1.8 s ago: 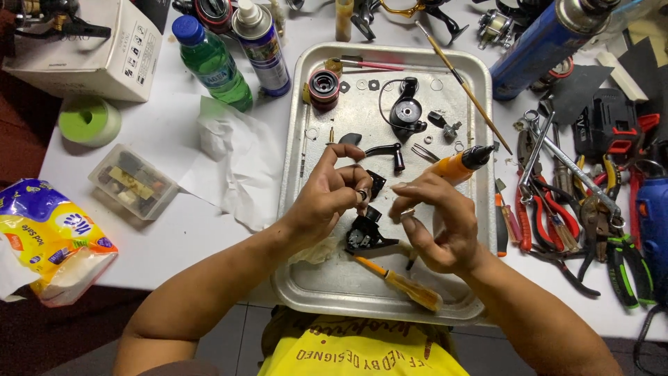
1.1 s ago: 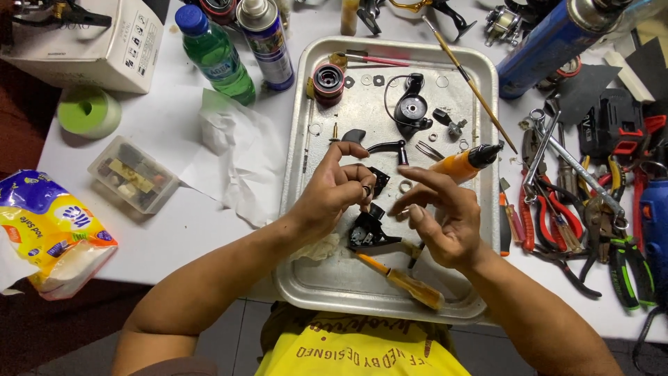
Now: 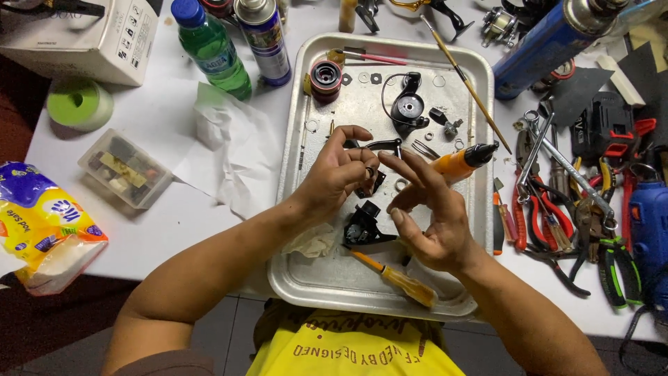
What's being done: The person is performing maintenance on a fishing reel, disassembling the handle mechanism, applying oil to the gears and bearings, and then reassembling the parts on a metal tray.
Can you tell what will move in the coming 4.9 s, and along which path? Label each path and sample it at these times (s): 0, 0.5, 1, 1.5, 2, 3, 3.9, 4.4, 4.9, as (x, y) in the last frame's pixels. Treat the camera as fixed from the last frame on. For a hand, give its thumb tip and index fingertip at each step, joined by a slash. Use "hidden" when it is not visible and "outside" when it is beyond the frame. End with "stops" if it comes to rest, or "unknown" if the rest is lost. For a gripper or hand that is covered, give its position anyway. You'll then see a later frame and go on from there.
left hand: (365, 175)/(368, 136) (362, 174)/(366, 134) (367, 178)/(370, 142) (364, 175)/(367, 138) (365, 174)/(366, 137) (374, 191)/(377, 153) (367, 181)/(367, 145) (374, 187)/(373, 151) (373, 181)/(369, 145)
right hand: (396, 214)/(406, 149) (415, 204)/(411, 160) (402, 204)/(396, 150) (412, 199)/(406, 145) (416, 198)/(400, 162) (395, 222)/(380, 160) (400, 250)/(380, 160) (397, 250)/(383, 155) (402, 243)/(386, 159)

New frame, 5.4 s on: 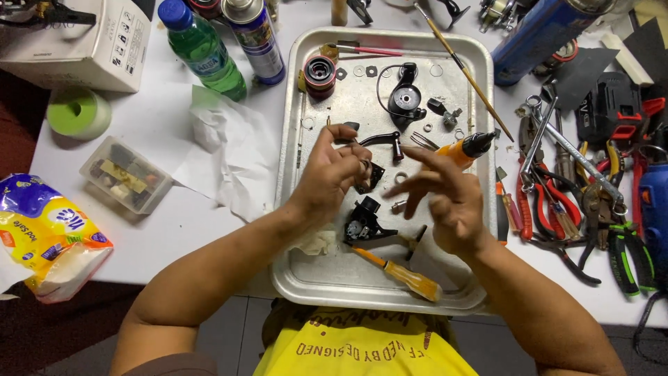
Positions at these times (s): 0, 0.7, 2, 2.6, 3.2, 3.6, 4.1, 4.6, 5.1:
left hand: (358, 168)/(353, 132) (368, 180)/(366, 142) (363, 173)/(357, 138) stops
right hand: (442, 212)/(406, 150) (408, 234)/(389, 144) (418, 210)/(400, 143) (430, 215)/(396, 153) (427, 210)/(409, 137) (435, 208)/(396, 164) (435, 206)/(392, 166) (439, 204)/(396, 161) (438, 198)/(395, 162)

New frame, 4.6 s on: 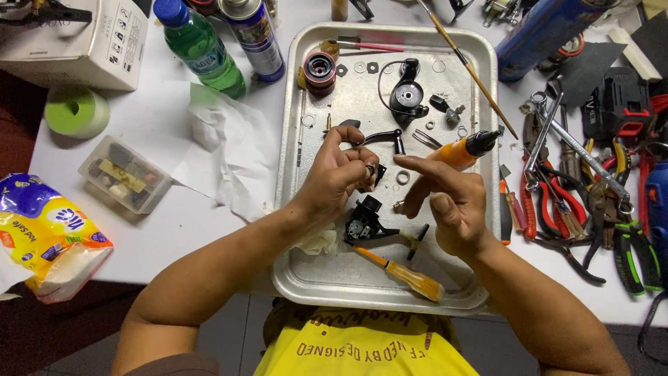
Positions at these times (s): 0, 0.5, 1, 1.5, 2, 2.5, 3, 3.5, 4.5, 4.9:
right hand: (441, 205)/(397, 161) (440, 199)/(396, 162) (434, 211)/(392, 165) (427, 218)/(390, 153) (429, 206)/(405, 130) (430, 211)/(408, 135) (439, 205)/(412, 141) (431, 209)/(404, 153) (418, 206)/(395, 152) (416, 202)/(408, 143)

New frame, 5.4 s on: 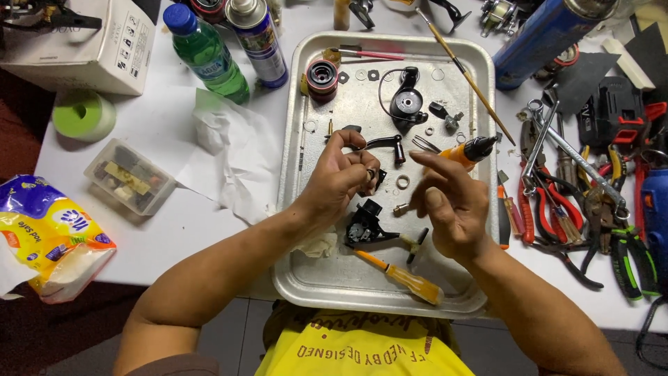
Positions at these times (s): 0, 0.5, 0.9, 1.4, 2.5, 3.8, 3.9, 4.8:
right hand: (429, 197)/(411, 156) (427, 202)/(402, 161) (416, 201)/(389, 163) (408, 203)/(391, 157) (419, 201)/(397, 161) (410, 224)/(393, 153) (435, 215)/(398, 170) (421, 217)/(407, 143)

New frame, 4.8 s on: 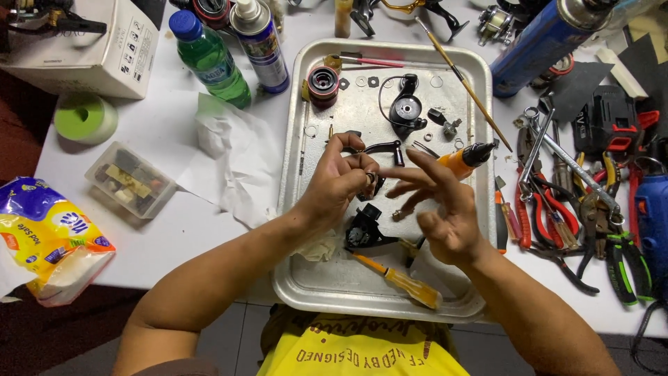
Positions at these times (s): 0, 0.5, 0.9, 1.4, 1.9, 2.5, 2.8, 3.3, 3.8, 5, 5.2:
right hand: (421, 221)/(407, 148) (420, 219)/(407, 147) (415, 225)/(390, 166) (400, 224)/(390, 154) (402, 206)/(399, 167) (409, 198)/(406, 153) (409, 206)/(409, 150) (414, 206)/(402, 167) (408, 205)/(395, 165) (411, 203)/(394, 162) (415, 206)/(395, 173)

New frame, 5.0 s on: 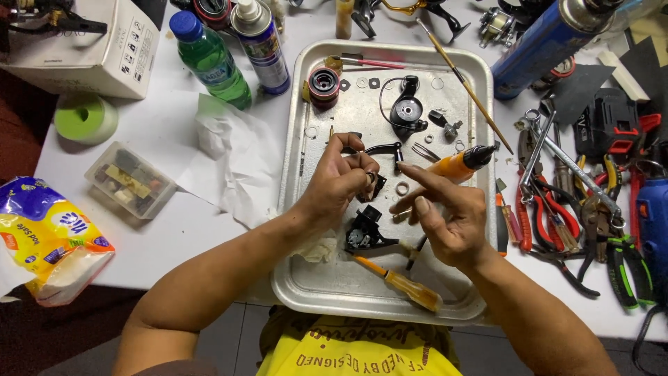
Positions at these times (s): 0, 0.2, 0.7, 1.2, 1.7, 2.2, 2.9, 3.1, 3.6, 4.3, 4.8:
right hand: (412, 206)/(396, 164) (417, 209)/(397, 176) (405, 208)/(397, 156) (410, 210)/(408, 149) (413, 207)/(411, 150) (417, 208)/(400, 170) (399, 217)/(404, 150) (407, 213)/(409, 149) (419, 211)/(401, 169) (411, 211)/(405, 158) (418, 209)/(397, 176)

